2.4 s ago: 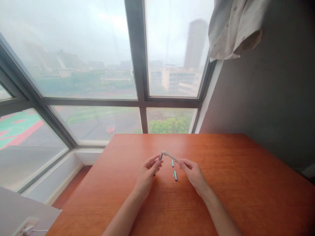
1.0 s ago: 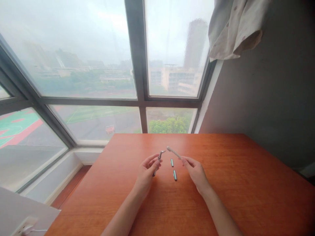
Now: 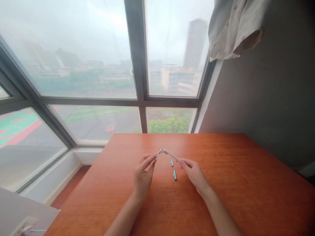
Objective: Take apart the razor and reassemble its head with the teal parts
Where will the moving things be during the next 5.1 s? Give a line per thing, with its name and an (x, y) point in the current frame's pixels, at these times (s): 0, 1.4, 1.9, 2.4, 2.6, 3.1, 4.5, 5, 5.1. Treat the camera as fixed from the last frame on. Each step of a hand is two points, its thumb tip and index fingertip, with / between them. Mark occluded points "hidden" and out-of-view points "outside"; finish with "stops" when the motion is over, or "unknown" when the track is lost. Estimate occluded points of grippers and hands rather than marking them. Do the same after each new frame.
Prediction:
metal razor handle: (154, 160) (154, 159) (158, 160) (157, 160) (159, 161) (158, 163) (161, 164) (160, 164) (159, 163)
left hand: (156, 162)/(158, 155) (157, 162)/(158, 155) (159, 162)/(160, 155) (158, 160)/(159, 154) (160, 161)/(161, 155) (159, 161)/(160, 155) (163, 163)/(164, 159) (161, 162)/(163, 158) (160, 161)/(161, 157)

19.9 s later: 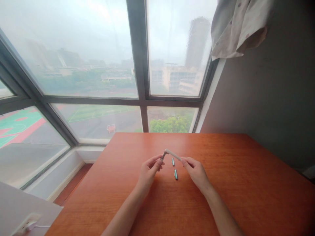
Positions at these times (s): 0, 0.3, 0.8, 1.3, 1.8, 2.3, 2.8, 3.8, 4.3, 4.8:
pale toothbrush: (179, 158) (179, 158) (180, 157) (180, 157) (181, 157) (177, 158) (181, 155) (206, 163) (206, 166) (206, 166)
right hand: (183, 160)/(179, 161) (183, 160)/(179, 162) (183, 159)/(179, 160) (184, 159)/(179, 162) (184, 159)/(180, 160) (183, 160)/(178, 161) (185, 158)/(181, 160) (209, 167)/(208, 168) (209, 171)/(209, 171) (208, 171)/(207, 171)

